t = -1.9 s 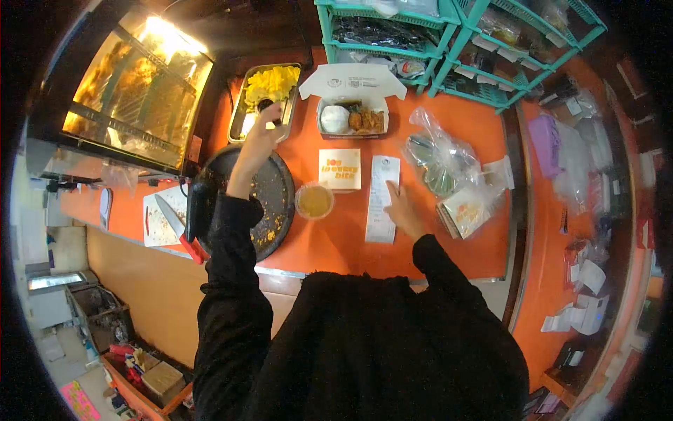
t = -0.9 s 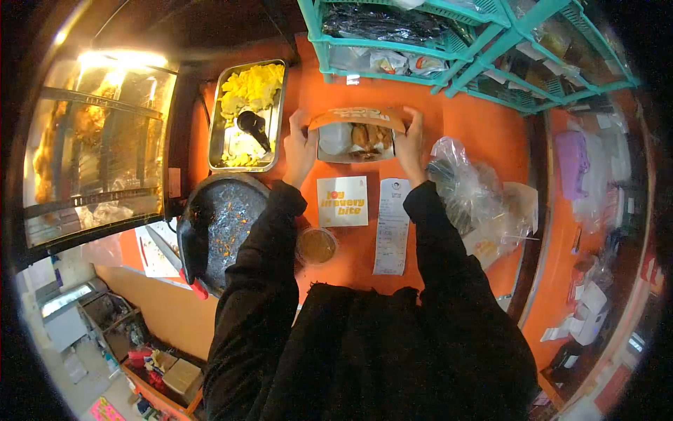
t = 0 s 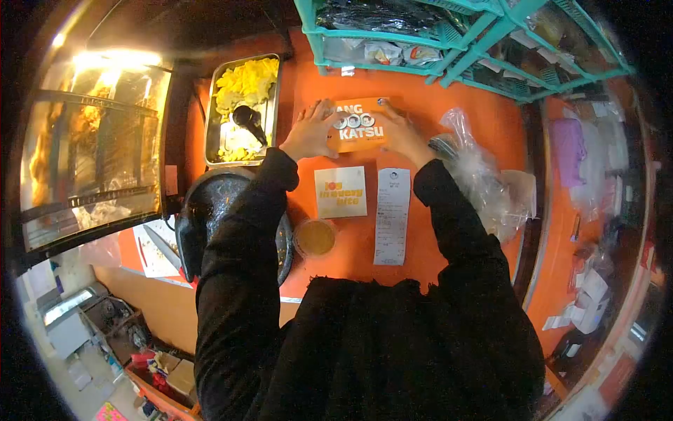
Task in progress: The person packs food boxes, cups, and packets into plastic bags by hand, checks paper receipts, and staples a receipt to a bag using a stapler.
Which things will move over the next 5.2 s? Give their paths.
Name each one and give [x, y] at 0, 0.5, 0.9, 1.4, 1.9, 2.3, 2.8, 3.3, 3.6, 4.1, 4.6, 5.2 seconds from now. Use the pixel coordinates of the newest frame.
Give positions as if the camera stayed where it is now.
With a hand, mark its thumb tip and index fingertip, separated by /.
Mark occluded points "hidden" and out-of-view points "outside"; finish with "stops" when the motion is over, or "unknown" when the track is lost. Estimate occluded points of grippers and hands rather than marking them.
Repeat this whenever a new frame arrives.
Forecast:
orange Mang Katsu food box: [357, 124] [361, 125] [359, 126] [379, 129] [377, 126] [373, 125] [365, 125] [358, 116] [356, 117] [357, 117] [356, 125] [356, 125]
large clear plastic bag: hidden hidden hidden hidden hidden hidden hidden hidden hidden hidden [586, 188] [613, 268]
left hand: [334, 152]/[345, 113] [344, 154]/[356, 126] [334, 151]/[348, 129] [343, 163]/[349, 129] [347, 153]/[365, 130] [348, 153]/[363, 132] [348, 149]/[360, 129] [347, 141]/[353, 121] [348, 142]/[351, 121] [340, 150]/[351, 124] [543, 203]/[564, 169] [601, 264]/[599, 262]
right hand: [380, 145]/[372, 112] [381, 146]/[375, 119] [383, 144]/[375, 117] [391, 152]/[394, 122] [585, 172]/[580, 181] [590, 177]/[584, 180] [582, 198]/[580, 200] [363, 134]/[366, 141] [364, 134]/[367, 149] [381, 198]/[384, 197] [592, 198]/[592, 199] [606, 273]/[609, 273]

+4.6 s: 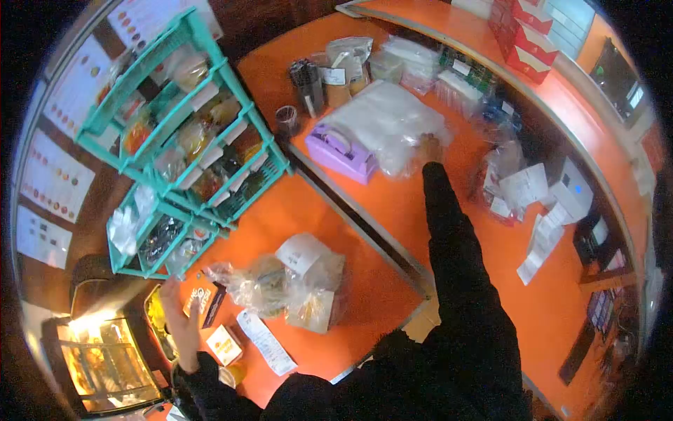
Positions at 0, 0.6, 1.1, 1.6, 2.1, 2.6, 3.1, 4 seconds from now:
large clear plastic bag: [405, 142] [474, 168] [366, 268] [297, 384] [289, 400] [270, 413] [292, 399] [274, 379]
left hand: [195, 303]/[176, 280] [438, 199]/[446, 193] [347, 306]/[335, 267] [309, 403]/[305, 395] [270, 420]/[275, 420] [248, 404]/[236, 399] [252, 404]/[255, 398] [236, 393]/[247, 387]
right hand: [420, 138]/[424, 137] [464, 191]/[466, 185] [375, 337]/[375, 312] [305, 406]/[301, 399] [313, 368]/[313, 366] [267, 403]/[263, 397] [302, 371]/[304, 367] [291, 363]/[274, 351]

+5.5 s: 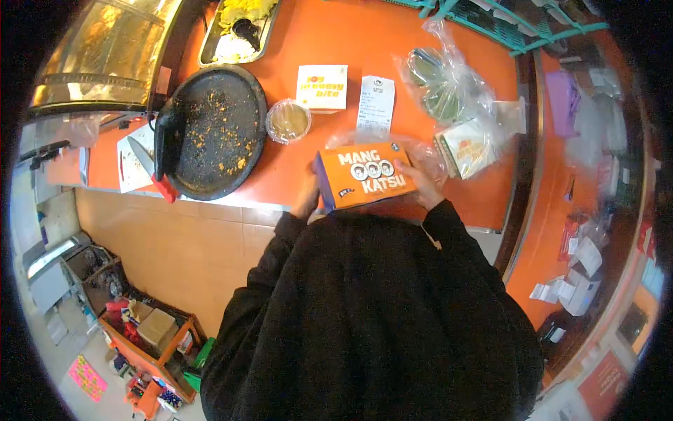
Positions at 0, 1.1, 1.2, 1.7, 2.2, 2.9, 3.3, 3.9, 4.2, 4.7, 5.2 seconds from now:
orange Mang Katsu food box: [366, 175] [380, 163] [385, 162] [378, 163] [377, 155] stops
small white food box: [322, 87] [322, 87] [322, 87] [322, 87] [322, 87] [322, 87] [322, 87] [322, 87] [322, 88] [345, 72] [379, 172]
large clear plastic bag: [394, 153] [376, 180] [378, 176] [390, 177] [393, 171] [380, 99] [372, 85] [378, 127] [354, 144] [349, 164] [369, 183]
black plastic spoon: hidden hidden hidden hidden hidden hidden hidden [352, 136] [376, 148] [376, 148] hidden
left hand: [320, 169]/[325, 162] [333, 180]/[323, 170] [353, 171]/[342, 151] [373, 180]/[375, 150] [352, 168]/[349, 154] [332, 145]/[336, 111] [318, 123]/[325, 91] [332, 153]/[316, 98] [314, 163]/[293, 122] [309, 174]/[288, 128] [350, 217]/[356, 170]
right hand: [397, 162]/[392, 150] [412, 163]/[423, 149] [425, 164]/[436, 154] [434, 170]/[428, 164] [511, 188]/[525, 180] outside outside [362, 143]/[365, 136] [315, 86]/[321, 70] [354, 67]/[340, 55] [377, 165]/[371, 149]

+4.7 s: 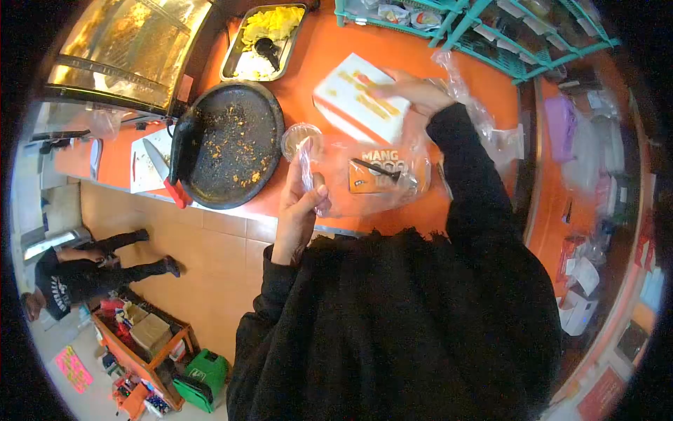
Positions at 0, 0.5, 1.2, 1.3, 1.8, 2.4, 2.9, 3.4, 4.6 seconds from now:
orange Mang Katsu food box: [381, 172] [381, 172] [381, 172] [381, 172] hidden hidden hidden [404, 161] [404, 160]
small white food box: [363, 99] [385, 193] [381, 170] [381, 170] [381, 170] [381, 170] [381, 170] [378, 164] [389, 151]
large clear plastic bag: [363, 181] [379, 199] [430, 167] [431, 154] [427, 152] [378, 181] [363, 170] [386, 174] [379, 153]
wrapped black straw: hidden hidden hidden hidden [603, 89] [399, 143] [393, 145] [385, 147] hidden
left hand: [327, 187]/[309, 146] [360, 230]/[367, 187] [374, 176]/[353, 135] [375, 167]/[353, 132] [383, 142]/[348, 121] [347, 189]/[345, 143] [339, 166]/[339, 127] [347, 174]/[343, 145] [393, 186]/[386, 175]
right hand: [371, 95]/[358, 82] [384, 187]/[379, 171] [593, 90]/[590, 86] [599, 90]/[599, 91] [619, 93]/[620, 94] [351, 164]/[344, 161] [353, 144]/[341, 136] [475, 189]/[478, 165] [364, 169]/[383, 146]

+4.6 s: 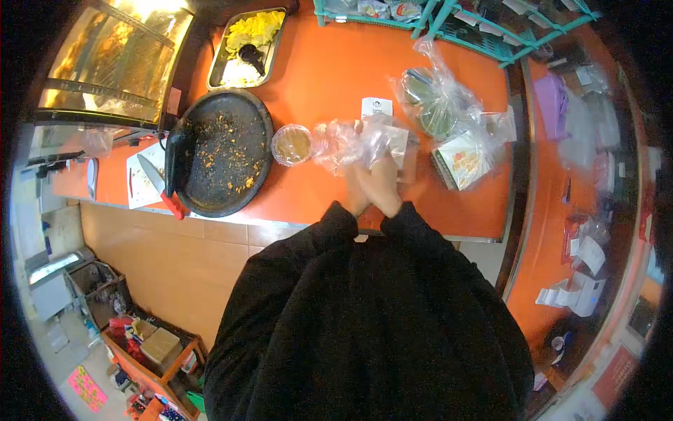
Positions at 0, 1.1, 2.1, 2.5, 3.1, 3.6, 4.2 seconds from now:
orange Mang Katsu food box: [397, 154] hidden [376, 180] [375, 185] [391, 176] [394, 173] [397, 170]
small white food box: [381, 145] [357, 170] [355, 171] [353, 177] [368, 167] [371, 147] [376, 155]
large clear plastic bag: [368, 147] [380, 206] [377, 175] [382, 168] [390, 170] [386, 171] [376, 159]
left hand: [386, 180]/[378, 169] [388, 207]/[396, 200] [368, 182]/[369, 176] [395, 189]/[394, 183] [374, 179]/[372, 171] [378, 175]/[387, 162] [354, 156]/[358, 150]
right hand: [354, 164]/[371, 139] [363, 147]/[360, 144] [564, 69]/[563, 68] [553, 47]/[553, 49] [583, 70]/[583, 70] [383, 154]/[393, 152] [363, 188]/[361, 182]

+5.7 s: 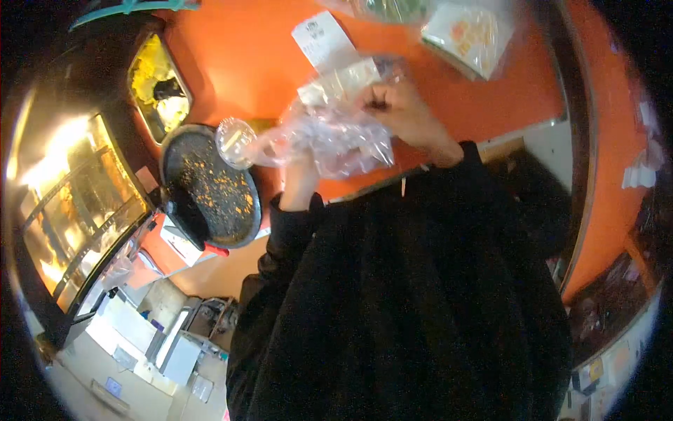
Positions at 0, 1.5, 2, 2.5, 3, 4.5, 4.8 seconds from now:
orange Mang Katsu food box: [373, 82] [358, 117] stops
small clear plastic bag: hidden hidden hidden hidden hidden [302, 223] [342, 187]

